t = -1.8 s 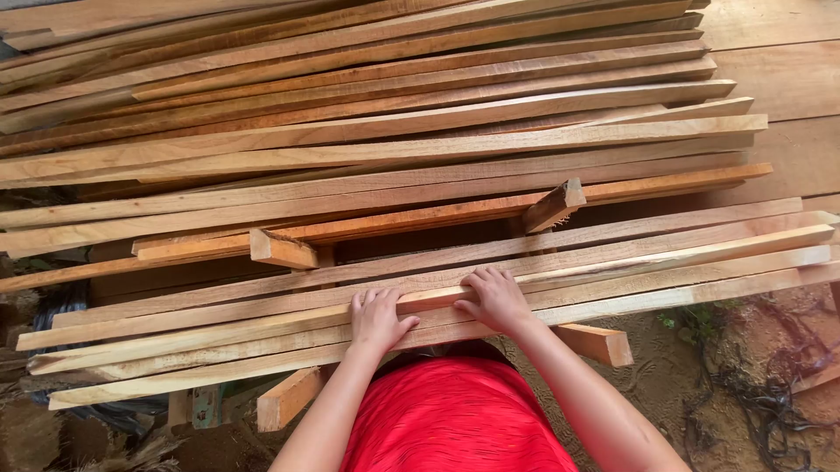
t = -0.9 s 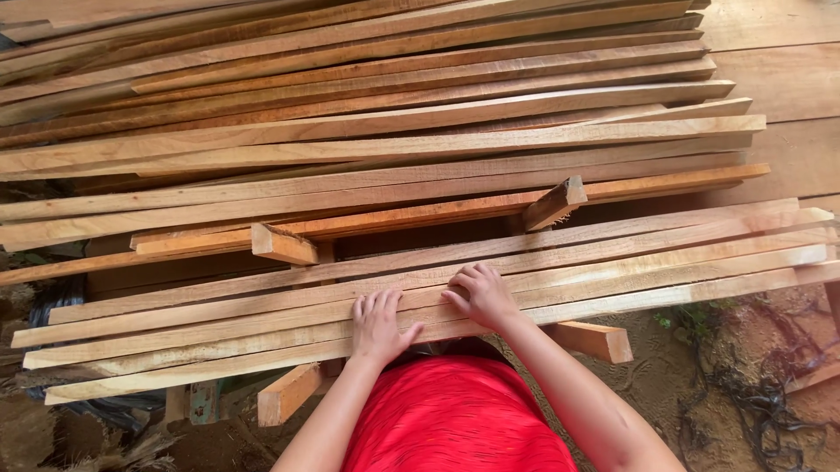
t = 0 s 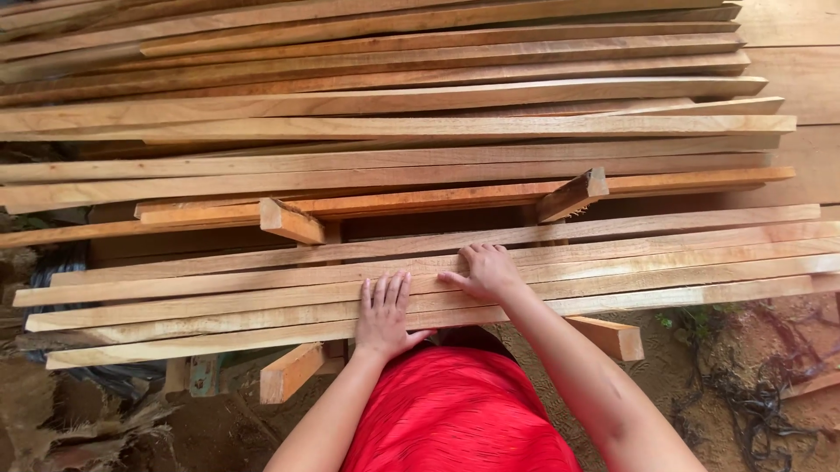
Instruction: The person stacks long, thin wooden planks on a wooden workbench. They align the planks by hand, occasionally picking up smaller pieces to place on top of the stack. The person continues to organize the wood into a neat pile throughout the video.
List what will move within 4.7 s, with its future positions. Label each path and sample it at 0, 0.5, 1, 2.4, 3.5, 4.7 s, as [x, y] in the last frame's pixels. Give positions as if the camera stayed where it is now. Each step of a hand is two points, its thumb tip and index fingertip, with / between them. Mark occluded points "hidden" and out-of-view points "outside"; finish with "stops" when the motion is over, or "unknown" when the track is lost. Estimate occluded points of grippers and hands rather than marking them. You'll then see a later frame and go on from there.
left hand: [433, 334]/[404, 273] [432, 333]/[403, 273] [436, 325]/[402, 272] [423, 307]/[407, 273] [423, 312]/[399, 258] [436, 325]/[401, 253]
right hand: [439, 275]/[465, 254] [438, 279]/[455, 250] [447, 288]/[455, 265] [449, 292]/[453, 272] [442, 289]/[452, 268] [439, 285]/[445, 262]

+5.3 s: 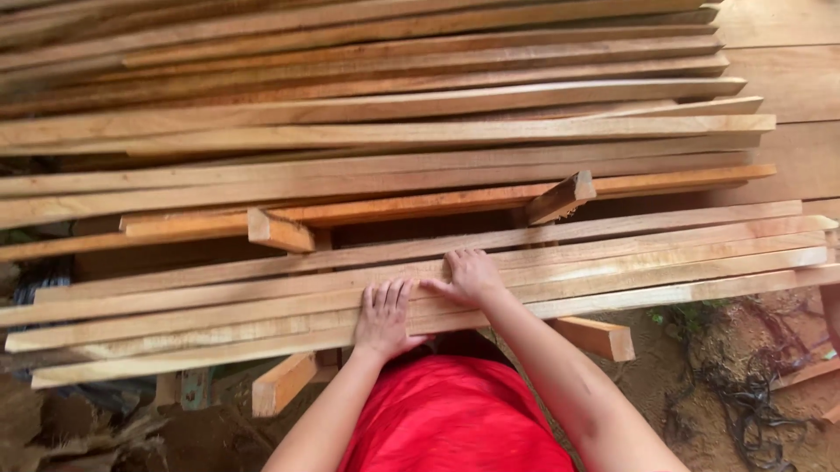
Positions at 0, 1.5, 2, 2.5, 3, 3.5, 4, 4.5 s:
long tan wooden plank: [425, 246] [420, 251] [411, 257] [408, 261] [406, 264] [401, 256] [401, 254] [407, 257]
left hand: [427, 340]/[409, 279] [398, 273]/[365, 247] [398, 280]/[379, 256] [396, 290]/[376, 261] [396, 292]/[377, 257] [408, 285]/[376, 247] [406, 273]/[378, 248] [397, 287]/[378, 263]
right hand: [423, 283]/[453, 267] [425, 260]/[446, 243] [433, 264]/[441, 243] [430, 272]/[439, 251] [416, 246]/[437, 250] [408, 238]/[435, 253] [410, 236]/[429, 245] [425, 265]/[437, 248]

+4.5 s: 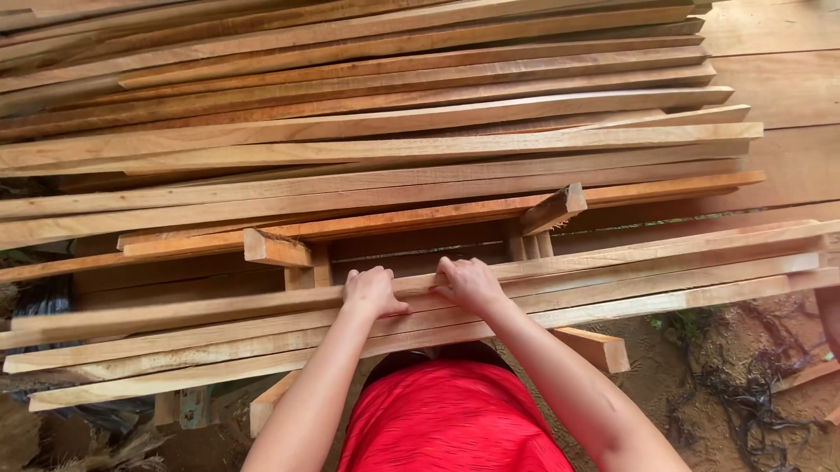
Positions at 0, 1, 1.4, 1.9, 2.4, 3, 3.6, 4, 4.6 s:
left hand: [407, 313]/[386, 289] [412, 310]/[388, 272] [414, 306]/[386, 268] [417, 314]/[388, 272] [414, 310]/[387, 277] [400, 260]/[387, 277] [396, 267]/[389, 284] stops
right hand: [434, 290]/[446, 273] [422, 285]/[430, 268] [430, 282]/[445, 260] [440, 283]/[446, 263] [428, 296]/[431, 272] [429, 263]/[449, 269] [427, 271]/[459, 267] stops

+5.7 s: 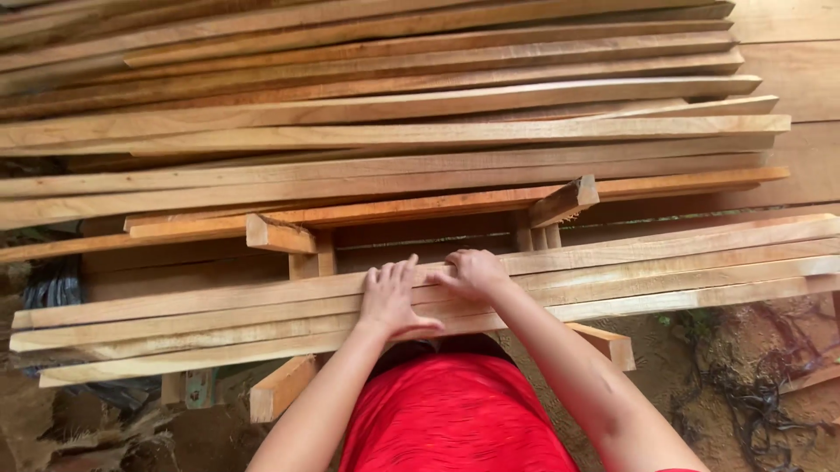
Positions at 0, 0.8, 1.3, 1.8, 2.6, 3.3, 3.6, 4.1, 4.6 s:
long tan wooden plank: [425, 274] [425, 282] [425, 274] [422, 271] [420, 261] [426, 242] [425, 240] [438, 228] [438, 228]
left hand: [443, 331]/[411, 253] [424, 310]/[409, 266] [428, 304]/[414, 256] [419, 278]/[414, 260] [428, 291]/[407, 255] [427, 291]/[408, 258] [427, 291]/[411, 258] [431, 306]/[408, 265] [412, 299]/[406, 282]
right hand: [429, 277]/[451, 265] [436, 283]/[440, 269] [435, 275]/[443, 259] [433, 276]/[441, 257] [437, 260]/[469, 262] [430, 265]/[472, 269] [434, 257]/[462, 258] [438, 303]/[465, 256] [465, 294]/[468, 276]

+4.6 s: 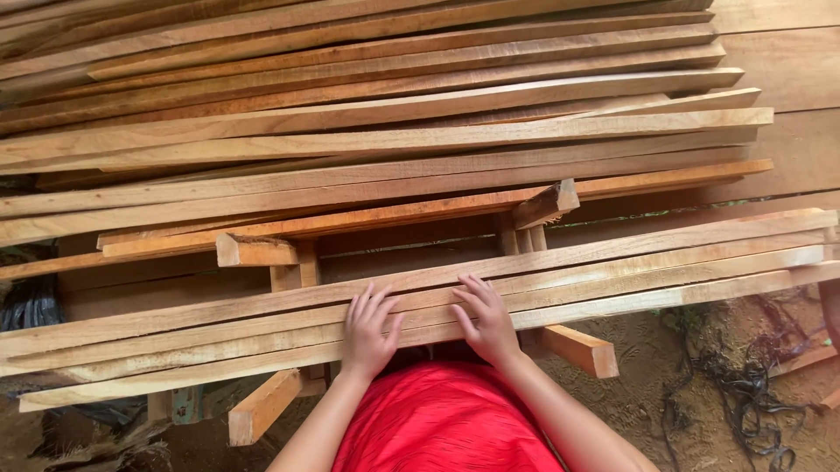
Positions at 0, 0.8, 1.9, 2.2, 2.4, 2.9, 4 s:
stack of long wooden planks: [425, 311] [423, 310] [427, 278] [420, 279] [413, 279] [410, 276] [433, 272]
left hand: [401, 316]/[395, 299] [349, 351]/[355, 357] [336, 309]/[349, 314] [399, 332]/[389, 310] [419, 317]/[383, 254] [410, 317]/[388, 246] [417, 322]/[397, 249]
right hand: [455, 309]/[456, 291] [500, 327]/[491, 336] [506, 280]/[500, 298] [460, 317]/[472, 311] [425, 320]/[434, 256] [426, 309]/[424, 243] [443, 300]/[445, 250]

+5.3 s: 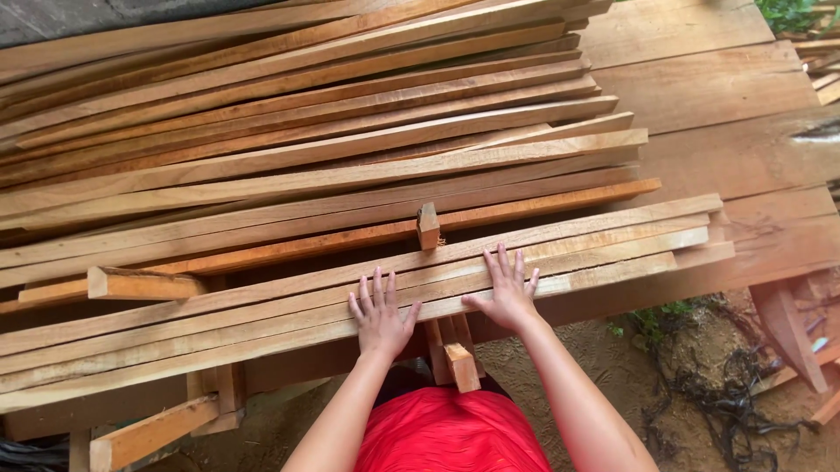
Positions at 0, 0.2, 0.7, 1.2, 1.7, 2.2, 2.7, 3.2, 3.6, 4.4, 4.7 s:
left hand: [418, 305]/[389, 272] [419, 305]/[388, 271] [415, 305]/[385, 273] [425, 292]/[390, 263] [526, 276]/[485, 250] [550, 284]/[501, 248] [548, 283]/[499, 248] [541, 287]/[497, 251] [539, 278]/[493, 250] [539, 273]/[489, 249] [543, 271]/[492, 248]
right hand: [462, 302]/[488, 250] [461, 302]/[487, 250] [458, 301]/[486, 248] [478, 301]/[493, 244] [606, 263]/[613, 224] [601, 275]/[612, 224] [598, 271]/[610, 224] [646, 254]/[646, 235] [713, 259]/[710, 254] [707, 254]/[701, 255] [703, 251]/[689, 256]

